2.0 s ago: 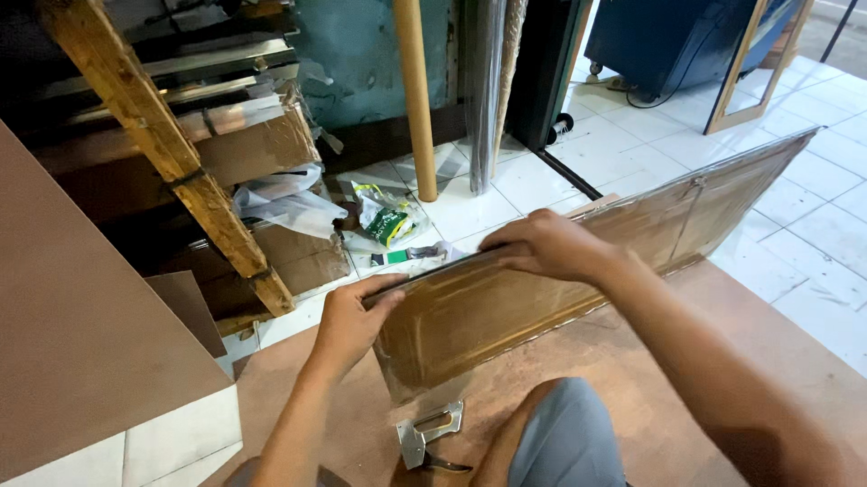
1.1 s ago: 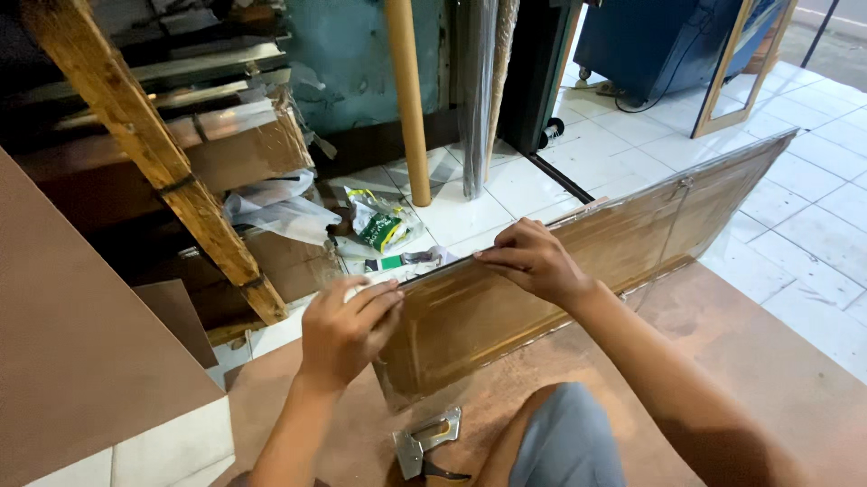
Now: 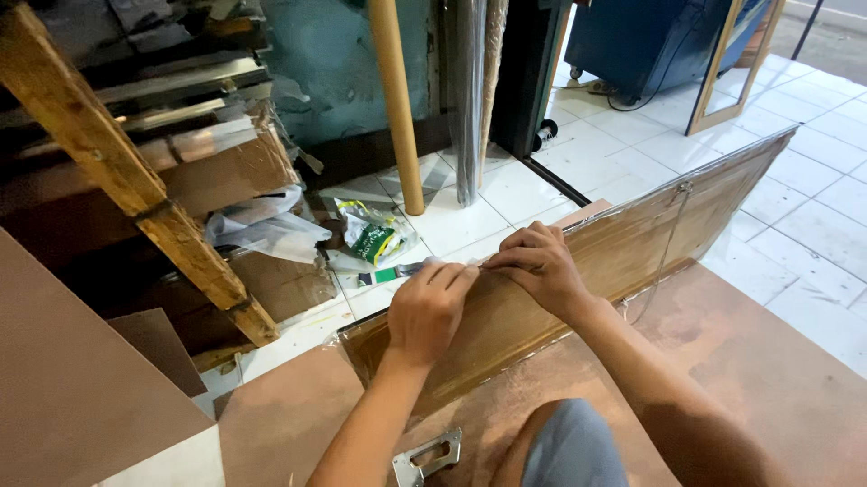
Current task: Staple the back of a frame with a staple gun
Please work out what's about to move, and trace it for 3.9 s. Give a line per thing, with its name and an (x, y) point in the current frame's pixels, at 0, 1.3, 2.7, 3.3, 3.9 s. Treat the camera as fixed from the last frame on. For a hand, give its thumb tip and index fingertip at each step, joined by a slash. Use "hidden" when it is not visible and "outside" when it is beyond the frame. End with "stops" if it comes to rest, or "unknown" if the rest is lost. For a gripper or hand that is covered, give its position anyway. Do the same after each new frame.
left hand: (463, 280)/(472, 273) (471, 275)/(478, 271) (475, 265)/(467, 264) (480, 267)/(468, 280) (471, 266)/(463, 273)
right hand: (492, 270)/(488, 264) (494, 269)/(491, 264) (481, 305)/(479, 281) (451, 430)/(452, 402) (422, 471)/(444, 470)

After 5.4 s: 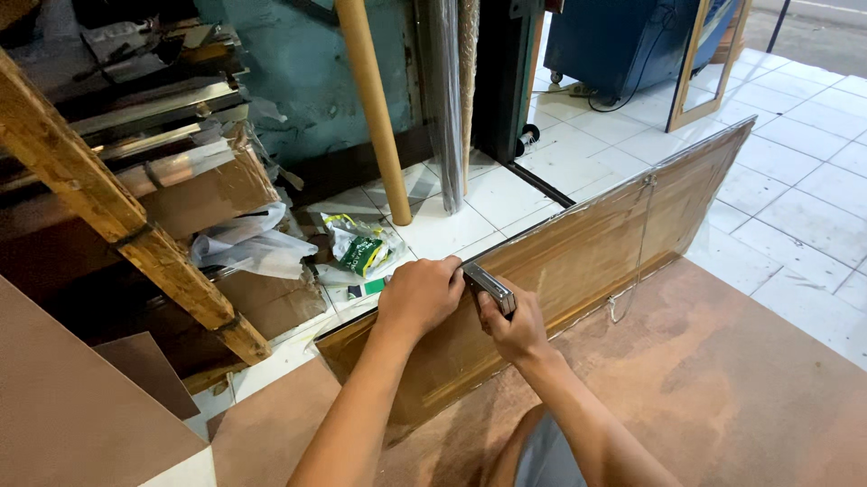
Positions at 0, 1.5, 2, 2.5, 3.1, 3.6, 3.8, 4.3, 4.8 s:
framed flower painting: (553, 276) (536, 293) (532, 293) (535, 297) (527, 288) (523, 284) (517, 280) (526, 285) (545, 287)
silver staple gun: (489, 289) (414, 485) stops
left hand: (457, 273)/(457, 272) (331, 355)/(330, 346) (345, 339)/(357, 317) (343, 354)/(352, 339) (373, 327)/(354, 322) (379, 324)/(373, 308) (374, 311)/(375, 303) (375, 322)/(383, 315) (382, 327)/(389, 322)
right hand: (480, 293)/(485, 315) (434, 358)/(449, 362) (391, 317)/(377, 303) (391, 330)/(381, 316) (379, 321)/(374, 306) (390, 309)/(381, 302) (385, 301)/(381, 298) (397, 310)/(390, 316) (414, 302)/(409, 294)

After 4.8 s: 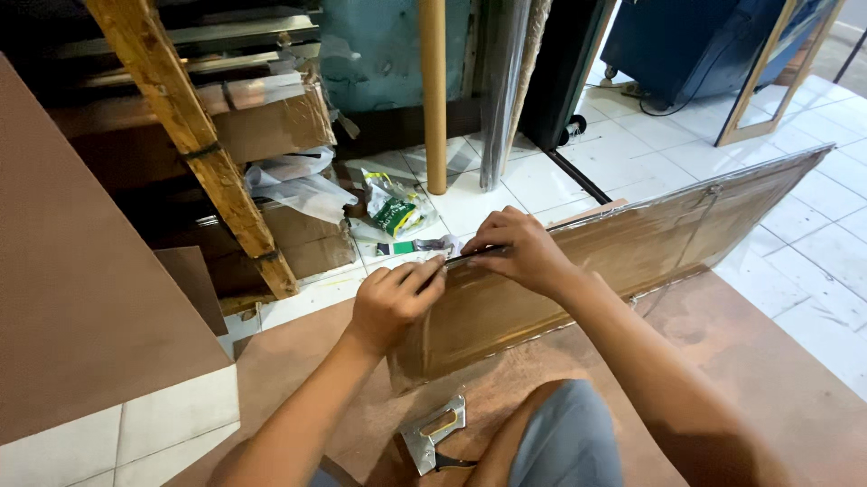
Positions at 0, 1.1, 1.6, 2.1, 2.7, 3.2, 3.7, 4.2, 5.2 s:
framed flower painting: (603, 264) (598, 256) (590, 265) (621, 359) (613, 378) (595, 370) (579, 348) (569, 317) (534, 278)
left hand: (436, 277)/(445, 273) (449, 278)/(452, 268) (461, 271)/(436, 286) (548, 482)/(510, 447) outside/(521, 479) outside (432, 452)/(439, 440) (410, 413)/(425, 401) (378, 349)/(394, 337)
right hand: (469, 259)/(466, 250) (467, 272)/(468, 278) (491, 289)/(477, 282) (699, 404)/(669, 361) (710, 443)/(662, 399) (681, 404)/(651, 363) (479, 426)/(476, 400) (477, 363)/(469, 362) (437, 332)/(434, 332)

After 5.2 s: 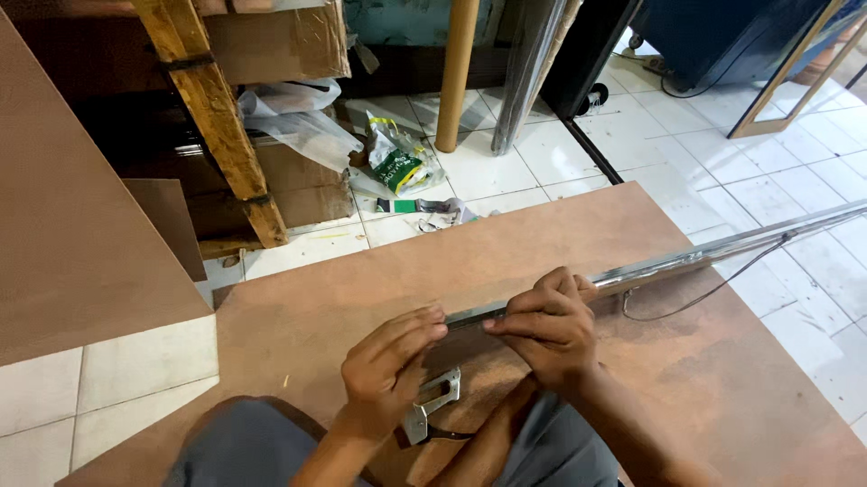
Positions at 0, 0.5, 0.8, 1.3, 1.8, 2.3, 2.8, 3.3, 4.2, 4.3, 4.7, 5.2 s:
framed flower painting: (623, 281) (621, 284) (651, 272) (654, 275) (642, 275) (656, 266) (643, 261) (641, 260) (639, 257) (641, 257) stops
silver staple gun: (433, 403) (433, 403) (433, 403) (433, 403) (433, 403) (433, 403) (433, 403) (418, 414) (471, 267) stops
left hand: (426, 342)/(444, 329) (440, 332)/(439, 324) (456, 282)/(449, 286) (457, 252)/(450, 248) (445, 250)/(447, 245) (462, 250)/(450, 237) (448, 238)/(438, 238) (441, 237)/(425, 241) (439, 238)/(439, 226) (441, 237)/(439, 228) (443, 239)/(435, 239) (445, 243)/(435, 245)
right hand: (488, 325)/(486, 325) (481, 304)/(474, 313) (491, 280)/(489, 282) (478, 254)/(479, 247) (477, 245)/(472, 241) (477, 248)/(468, 255) (464, 269)/(455, 249) (428, 406)/(426, 396) (460, 287)/(467, 294) (455, 290)/(464, 290) (451, 294)/(477, 279) (456, 293)/(481, 276)

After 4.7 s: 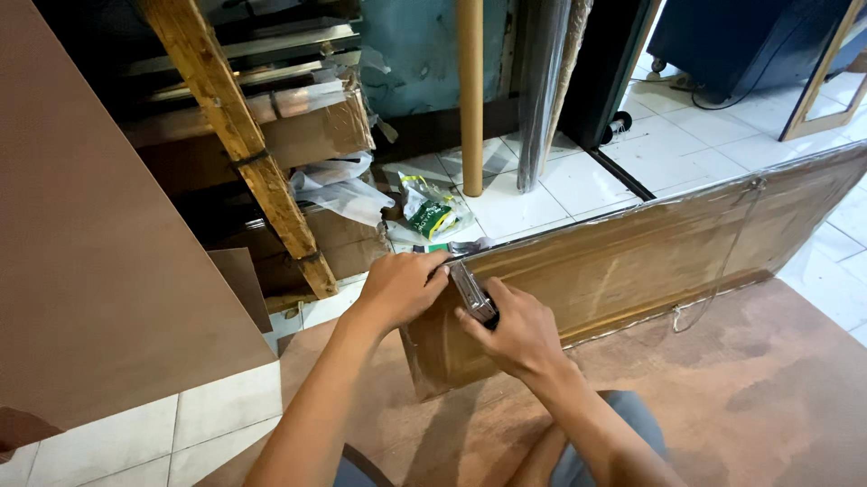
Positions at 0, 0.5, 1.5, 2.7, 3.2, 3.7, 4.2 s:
silver staple gun: (473, 292) (479, 294) (498, 412) (526, 298) (529, 295) (523, 294) (537, 341)
left hand: (445, 270)/(442, 273) (447, 273)/(442, 277) (489, 254)/(495, 264) (489, 280)/(493, 277) (494, 280)/(499, 277) (493, 275)/(495, 273) (492, 274)/(491, 262)
right hand: (457, 317)/(483, 304) (466, 319)/(490, 302) (489, 413)/(480, 404) (519, 330)/(525, 300) (513, 314)/(530, 301) (504, 297)/(515, 315) (533, 339)/(526, 330)

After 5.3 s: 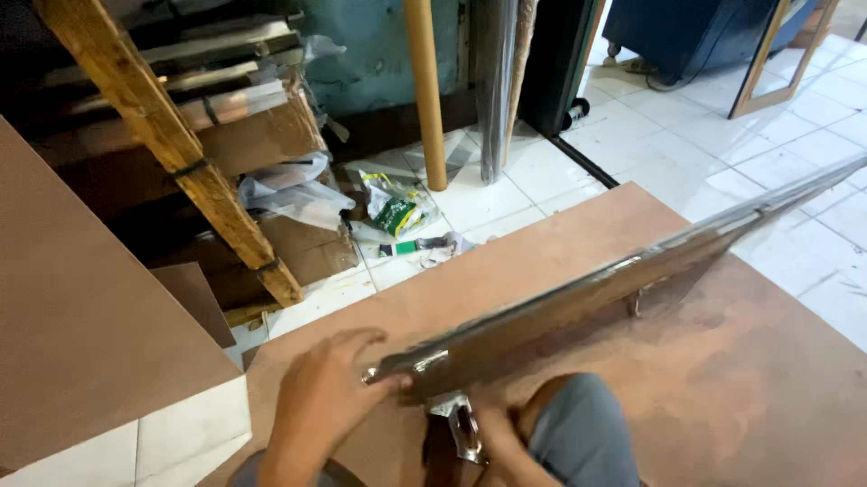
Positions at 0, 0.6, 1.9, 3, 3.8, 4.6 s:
framed flower painting: (603, 294) (623, 385) (640, 314) (594, 229) (593, 236) (590, 242)
left hand: (411, 384)/(390, 341) outside (508, 425)/(487, 350) (461, 241)/(465, 238) (467, 246)/(466, 247) (465, 243)/(455, 237)
right hand: (479, 396)/(476, 402) (732, 444)/(672, 389) (648, 282)/(630, 277) (482, 236)/(481, 233) (485, 242)/(487, 240) (488, 252)/(515, 236)

